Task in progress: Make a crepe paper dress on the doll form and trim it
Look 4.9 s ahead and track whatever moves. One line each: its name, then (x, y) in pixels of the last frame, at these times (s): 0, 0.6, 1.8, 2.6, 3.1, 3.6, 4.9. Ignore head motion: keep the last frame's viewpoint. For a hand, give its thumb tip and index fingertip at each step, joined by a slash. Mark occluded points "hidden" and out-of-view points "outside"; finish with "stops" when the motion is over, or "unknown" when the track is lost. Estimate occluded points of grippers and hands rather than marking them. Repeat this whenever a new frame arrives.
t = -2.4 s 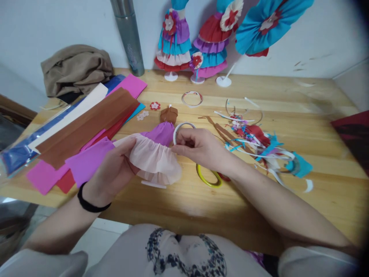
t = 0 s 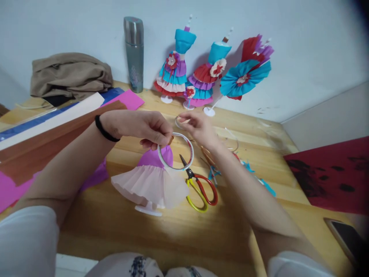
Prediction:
thin white tape roll: (176, 152) (162, 134) (139, 129) (137, 124) (140, 123) (146, 122) (137, 99)
scissors with red and yellow handles: (195, 182) (195, 182) (195, 182) (202, 170) (180, 165) (154, 150) hidden
left hand: (178, 149)/(156, 148) (160, 128)/(144, 133) (142, 126)/(130, 128) (140, 120)/(128, 123) (146, 119)/(132, 123) (151, 117)/(137, 122) (134, 96)/(129, 103)
right hand: (181, 124)/(178, 121) (173, 138)/(172, 137) (186, 143)/(181, 137) (202, 174)/(197, 166) (179, 183)/(177, 172) (147, 161)/(160, 158) unknown

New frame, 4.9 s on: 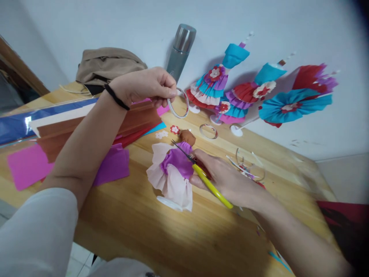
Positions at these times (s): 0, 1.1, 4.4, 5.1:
doll form in brown, purple and pale pink crepe dress: (178, 162) (178, 162) (178, 164) (248, 142)
thin white tape roll: (178, 103) (162, 106) (155, 107) (155, 107)
scissors with red and yellow handles: hidden (204, 180) (218, 201) (218, 201)
left hand: (175, 99)/(169, 105) (161, 101)/(164, 98) unknown

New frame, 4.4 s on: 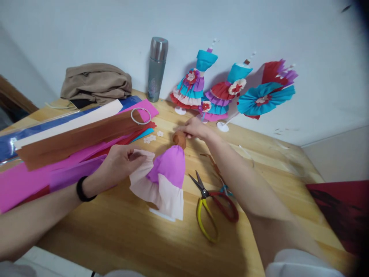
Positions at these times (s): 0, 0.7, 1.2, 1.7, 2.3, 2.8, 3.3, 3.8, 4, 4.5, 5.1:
doll form in brown, purple and pale pink crepe dress: (171, 165) (227, 137) (249, 151) (236, 141) (232, 142) (232, 144) (224, 141) (220, 141) (219, 138) (218, 135) (214, 141)
right hand: (179, 129)/(186, 134) (366, 86)/(351, 106) outside outside outside/(340, 114) outside/(339, 115) (315, 90)/(294, 108) (293, 82)/(276, 87) (278, 75)/(263, 91) (285, 64)/(256, 90) (303, 108)/(319, 66)

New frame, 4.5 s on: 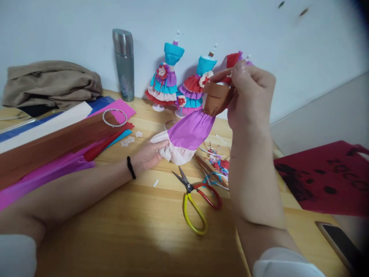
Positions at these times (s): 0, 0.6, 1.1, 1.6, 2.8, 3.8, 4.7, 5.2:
doll form in brown, purple and pale pink crepe dress: (193, 129) (185, 137) (190, 127) (191, 124) (194, 126) (193, 125) (192, 127) (187, 128)
left hand: (170, 140)/(175, 131) (171, 141)/(173, 134) (170, 141)/(170, 136) (168, 137)/(172, 131) (164, 129)/(174, 127) (171, 133)/(175, 128) (171, 136)/(175, 129) (167, 133)/(172, 128)
right hand: (233, 54)/(216, 82) (245, 93)/(252, 48) (223, 63)/(223, 65) (226, 68)/(222, 64) (240, 70)/(230, 66) (239, 68)/(227, 69) (236, 58)/(223, 66) (217, 79)/(221, 57)

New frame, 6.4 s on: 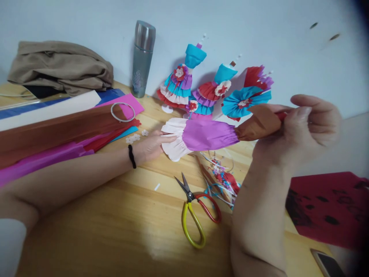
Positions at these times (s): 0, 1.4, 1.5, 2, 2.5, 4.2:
doll form in brown, purple and pale pink crepe dress: (211, 134) (211, 143) (210, 145) (211, 144) (204, 142) (209, 142)
left hand: (181, 138)/(186, 132) (182, 147)/(186, 143) (183, 144)/(185, 143) (185, 144)/(191, 139) (178, 144)/(183, 143) (179, 147)/(176, 149)
right hand: (303, 105)/(296, 103) (315, 102)/(308, 105) (319, 112)/(310, 106) (321, 101)/(305, 103) (276, 81)/(271, 69) (170, 155)/(163, 146)

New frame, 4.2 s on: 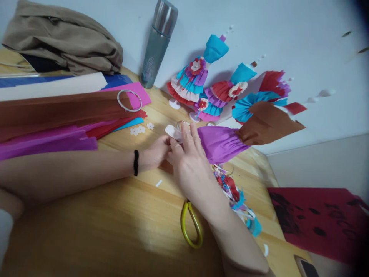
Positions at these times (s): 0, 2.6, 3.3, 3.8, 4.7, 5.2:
doll form in brown, purple and pale pink crepe dress: (220, 143) (225, 148) stops
left hand: (186, 144)/(182, 146) (191, 146)/(203, 152) (180, 145)/(191, 143) (186, 152)/(194, 144) (189, 147)/(198, 142) (193, 147)/(200, 142)

